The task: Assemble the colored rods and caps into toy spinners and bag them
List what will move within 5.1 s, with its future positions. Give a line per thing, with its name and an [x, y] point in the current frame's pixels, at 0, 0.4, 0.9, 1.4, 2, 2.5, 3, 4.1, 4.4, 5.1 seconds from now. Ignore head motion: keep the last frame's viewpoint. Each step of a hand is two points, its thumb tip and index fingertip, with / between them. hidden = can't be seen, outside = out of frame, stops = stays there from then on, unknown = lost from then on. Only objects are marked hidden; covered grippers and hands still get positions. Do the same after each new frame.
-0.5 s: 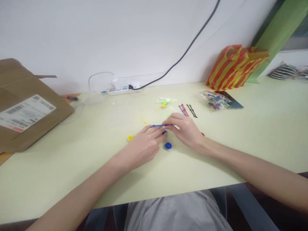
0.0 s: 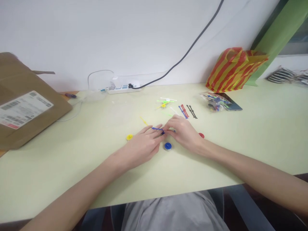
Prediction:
blue arrow rod: [161, 130] [162, 131] [162, 132] [165, 132] [163, 130] [160, 130] [161, 129] [169, 96] stops
blue round cap: [163, 133] [163, 133] [164, 133] [165, 134] [164, 133] [163, 132] [162, 130] [169, 96] stops
red round cap: [193, 137] [193, 137] [193, 137] [193, 137] [193, 137] [193, 137] [193, 137] [193, 137] [191, 137] [165, 125]
left hand: [160, 144]/[169, 138] [157, 143]/[167, 137] [154, 141]/[164, 137] [157, 142]/[163, 144] [157, 143]/[157, 146] [154, 138]/[160, 137] [153, 134]/[160, 130] [150, 131]/[156, 127] [156, 137]/[165, 130] [155, 136]/[167, 129]
right hand: [167, 130]/[164, 133] [167, 130]/[165, 135] [169, 131]/[165, 136] [171, 132]/[165, 136] [171, 132]/[168, 137] [162, 132]/[164, 132] [163, 129]/[165, 130] [174, 88]/[172, 90] [192, 133]/[190, 136] [169, 125]/[168, 126]

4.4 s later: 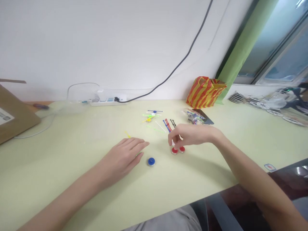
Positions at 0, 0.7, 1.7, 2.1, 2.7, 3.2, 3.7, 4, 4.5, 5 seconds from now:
red round cap: [175, 151] [151, 139] stops
red arrow rod: [168, 124] [168, 124] [171, 118] [149, 119] [148, 127] [149, 134] [151, 135] [151, 136] stops
left hand: [141, 153]/[150, 146] [140, 152]/[152, 145] [139, 145]/[148, 140] [151, 132]/[151, 141] [149, 141]/[148, 151] [137, 138]/[144, 136] [141, 143]/[150, 136] [143, 146]/[151, 138] [142, 144]/[150, 142] [144, 145]/[151, 143]
right hand: [175, 148]/[173, 150] [154, 140]/[153, 141] [171, 117]/[170, 120] [152, 121]/[149, 124] [146, 134]/[146, 138] [155, 132]/[155, 135] [154, 135]/[155, 138] [154, 136]/[155, 139] [152, 138]/[154, 141] [154, 138]/[155, 142]

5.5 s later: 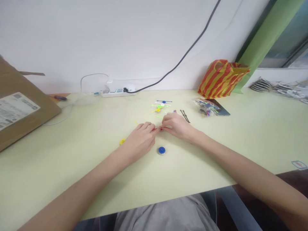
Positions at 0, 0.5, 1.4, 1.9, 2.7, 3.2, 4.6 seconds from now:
red round cap: [161, 130] [163, 114] [165, 97] stops
red arrow rod: [159, 128] [157, 128] [165, 97] stops
black round cap: [132, 156] [132, 156] [132, 156] [132, 156] [142, 159] [148, 160] [163, 128]
left hand: [155, 136]/[160, 133] [152, 136]/[158, 132] [143, 129]/[151, 123] [130, 128]/[133, 134] [134, 128]/[138, 135] [137, 128]/[141, 135] [158, 137]/[166, 132]
right hand: [162, 127]/[163, 131] [159, 128]/[160, 130] [163, 99]/[164, 98] [152, 127]/[149, 130] [143, 170]/[145, 170] [158, 166]/[142, 174] [187, 113]/[186, 114]

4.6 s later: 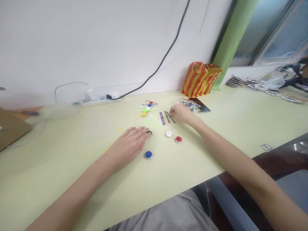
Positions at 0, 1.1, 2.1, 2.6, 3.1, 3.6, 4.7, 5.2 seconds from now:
black round cap: [150, 133] [137, 136] [133, 137] [132, 140] [134, 138] [142, 135] [162, 99] [158, 100]
black arrow rod: [167, 117] [140, 136] [133, 141] [132, 143] [134, 142] [141, 138] [161, 99] [157, 100]
left hand: [144, 143]/[152, 136] [145, 138]/[144, 133] [141, 139]/[141, 131] [138, 141]/[144, 134] [143, 144]/[147, 133] [142, 142]/[145, 135] [141, 149]/[155, 137] [131, 141]/[144, 136]
right hand: [172, 114]/[171, 116] [138, 138]/[141, 139] [141, 137]/[142, 141] [141, 137]/[141, 130] [143, 139]/[139, 134] [142, 138]/[142, 135] [168, 98]/[166, 98] unknown

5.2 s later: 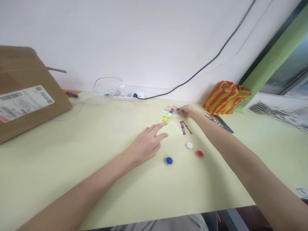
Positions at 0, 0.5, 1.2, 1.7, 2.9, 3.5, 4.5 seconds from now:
clear plastic bag: [123, 121] [121, 117] [140, 107] [118, 103] [181, 118] [181, 119] [180, 123]
left hand: [157, 140]/[169, 138] [125, 118]/[121, 113] [129, 114]/[141, 106] [116, 109]/[117, 100] [156, 133]/[178, 128] [152, 130]/[175, 125] [152, 130]/[172, 122]

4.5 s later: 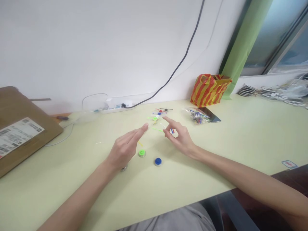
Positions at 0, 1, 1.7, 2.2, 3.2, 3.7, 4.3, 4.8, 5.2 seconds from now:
black round cap: [166, 110] [166, 110] [166, 110] [166, 110] [166, 110] [166, 110] [166, 110] [166, 101] [134, 106]
black arrow rod: [166, 109] [166, 109] [166, 109] [166, 109] [166, 109] [166, 109] [166, 109] [166, 101] [130, 108]
clear plastic bag: [155, 127] [153, 131] [158, 132] [154, 131] [133, 138] [143, 144] [126, 127] [119, 132] [127, 147]
left hand: [135, 138]/[148, 128] [140, 137]/[146, 138] [145, 143]/[153, 143] [140, 135]/[143, 135] [144, 147]/[161, 137] [141, 148]/[155, 130] [132, 133]/[121, 110] [118, 119]/[114, 107] [125, 129]/[139, 118]
right hand: [165, 130]/[162, 117] [164, 132]/[159, 125] [164, 129]/[162, 127] [168, 131]/[167, 133] [154, 158]/[146, 156] [147, 154]/[139, 155] [169, 108]/[168, 103] [172, 101]/[170, 102] [139, 98]/[141, 102]

